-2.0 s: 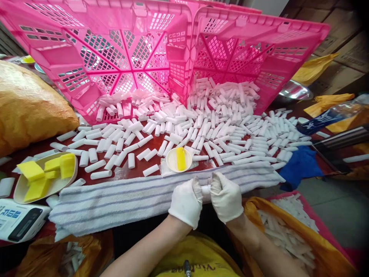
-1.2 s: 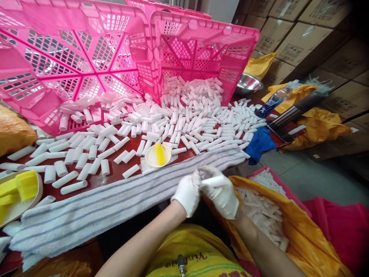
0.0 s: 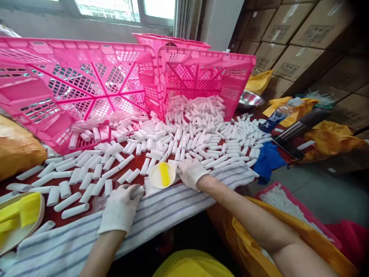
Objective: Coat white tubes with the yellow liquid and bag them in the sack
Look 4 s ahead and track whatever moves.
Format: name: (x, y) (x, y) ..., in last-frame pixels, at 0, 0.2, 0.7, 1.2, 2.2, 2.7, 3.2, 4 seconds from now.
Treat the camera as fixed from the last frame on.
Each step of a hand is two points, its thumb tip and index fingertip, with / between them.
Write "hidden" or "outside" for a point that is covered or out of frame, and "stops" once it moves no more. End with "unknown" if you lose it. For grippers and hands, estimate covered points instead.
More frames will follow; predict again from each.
white plastic tube: (181, 169) (191, 168) (168, 173) (169, 179) (177, 202) hidden hidden hidden
short white tube cap: (136, 192) (135, 190) (135, 186) (140, 191) (171, 204) hidden hidden hidden
white plastic tube: hidden hidden hidden hidden hidden (209, 167) (185, 165) (169, 178)
short white tube cap: (133, 175) (133, 175) (133, 175) (133, 175) (133, 175) (132, 177) (130, 178) (139, 188)
left hand: (141, 192)/(139, 187) (139, 189)/(136, 185) (140, 186)/(136, 178) (147, 188)/(145, 181) (169, 193)/(175, 206) (140, 175)/(138, 169) (139, 177)/(135, 172) (145, 185)/(142, 180)
right hand: (182, 172)/(183, 170) (189, 167)/(189, 166) (172, 175)/(170, 169) (174, 180)/(171, 176) (176, 191)/(179, 201) (208, 169)/(208, 169) (186, 161)/(182, 160) (174, 180)/(171, 175)

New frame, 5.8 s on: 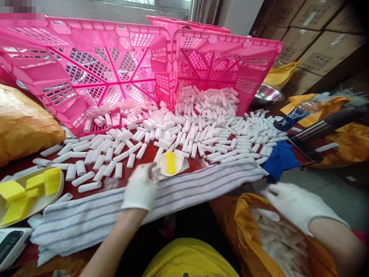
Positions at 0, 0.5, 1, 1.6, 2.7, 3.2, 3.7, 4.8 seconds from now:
white plastic tube: hidden (209, 147) (175, 158) (176, 165) (188, 190) hidden hidden hidden
short white tube cap: (119, 170) (125, 168) (130, 166) (149, 172) (181, 190) hidden hidden hidden
white plastic tube: hidden hidden hidden hidden hidden (224, 156) (208, 150) (174, 162)
short white tube cap: (131, 160) (131, 160) (131, 160) (131, 160) (131, 160) (141, 161) (140, 165) (139, 169)
left hand: (160, 169)/(157, 166) (128, 168)/(123, 162) (137, 164)/(132, 163) (153, 170)/(153, 170) (179, 179)/(183, 190) (140, 162)/(145, 156) (145, 164)/(142, 164) (146, 169)/(141, 168)
right hand: (258, 175)/(261, 182) (203, 146)/(204, 143) (178, 157)/(177, 155) (179, 168)/(176, 162) (188, 178)/(188, 189) (225, 158)/(223, 157) (201, 153)/(203, 150) (179, 163)/(175, 160)

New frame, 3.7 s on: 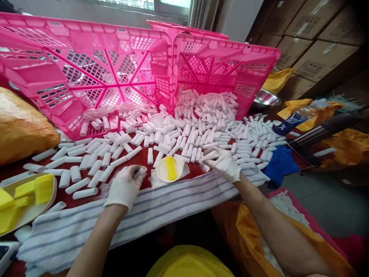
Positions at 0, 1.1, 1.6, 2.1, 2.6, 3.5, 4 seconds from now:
white plastic tube: (210, 156) (174, 168) (175, 173) (181, 181) (179, 188) (175, 169) (176, 173)
short white tube cap: (140, 172) (139, 177) (137, 177) (148, 185) (163, 200) (143, 184) (146, 183)
left hand: (145, 170)/(141, 169) (145, 176)/(140, 174) (143, 176)/(139, 172) (157, 185)/(152, 181) (174, 191)/(171, 195) (151, 178)/(151, 185) (154, 179)/(154, 185)
right hand: (202, 159)/(204, 156) (179, 169)/(176, 166) (181, 174)/(177, 169) (182, 182)/(183, 178) (180, 179)/(183, 183) (180, 168)/(180, 159) (180, 175)/(176, 171)

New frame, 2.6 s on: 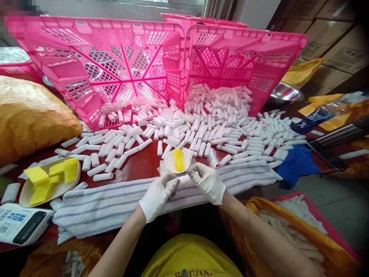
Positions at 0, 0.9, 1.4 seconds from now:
white plastic tube: (186, 178) (183, 161) (183, 165)
short white tube cap: (172, 182) (155, 171) (157, 171)
left hand: (181, 179)/(178, 183) (160, 167)/(160, 174) (163, 168)/(162, 174)
right hand: (188, 169)/(190, 174) (188, 160)/(188, 152) (187, 166)/(184, 163)

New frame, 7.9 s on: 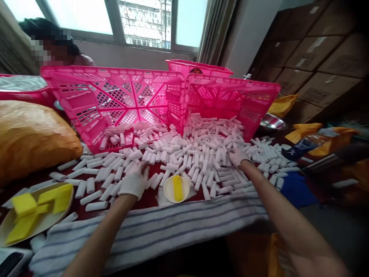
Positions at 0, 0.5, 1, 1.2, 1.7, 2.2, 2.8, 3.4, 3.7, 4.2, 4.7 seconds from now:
white plastic tube: hidden hidden (199, 191) (199, 189) (182, 183) (182, 188) (184, 194) (183, 199) (194, 192) (182, 186) (193, 194)
short white tube cap: hidden hidden hidden hidden hidden hidden hidden hidden (143, 189) (141, 189) (165, 191)
left hand: (146, 164)/(146, 159) (130, 155)/(124, 156) (141, 193)/(141, 187) (152, 191)/(149, 185) (138, 195)/(137, 191) (135, 201)/(142, 192) (136, 194)/(141, 182) (139, 187)/(142, 184) (147, 188)/(142, 185) (145, 191)/(141, 184) (170, 195)/(168, 182)
right hand: (227, 149)/(229, 149) (229, 171)/(227, 168) (207, 192)/(197, 193) (205, 191)/(201, 193) (189, 183)/(186, 179) (188, 190)/(184, 184) (188, 197)/(185, 188) (187, 200)/(185, 200) (195, 195)/(196, 189) (186, 185)/(187, 186) (199, 192)/(196, 189)

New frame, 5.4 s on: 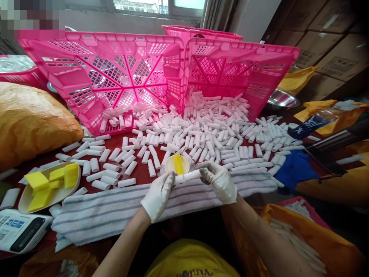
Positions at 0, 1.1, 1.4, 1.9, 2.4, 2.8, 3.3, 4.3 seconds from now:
white plastic tube: (192, 175) (194, 191) (198, 191) (230, 200) hidden hidden hidden hidden
short white tube cap: (178, 179) (182, 193) (191, 192) (219, 204) hidden hidden hidden hidden
white plastic tube: hidden hidden hidden hidden (226, 161) (188, 159) (182, 164) (182, 174)
short white tube cap: (127, 182) (127, 182) (127, 182) (127, 182) (143, 176) (156, 170) (159, 167) (159, 175)
left hand: (176, 174)/(178, 181) (185, 178)/(182, 195) (186, 179)/(187, 195) (196, 191)/(197, 190) unknown
right hand: (201, 167)/(197, 168) (195, 191)/(197, 189) (203, 182)/(203, 192) (233, 189)/(232, 198) (226, 164)/(225, 163) (193, 160)/(190, 157) (187, 165)/(185, 161) (186, 175)/(187, 177)

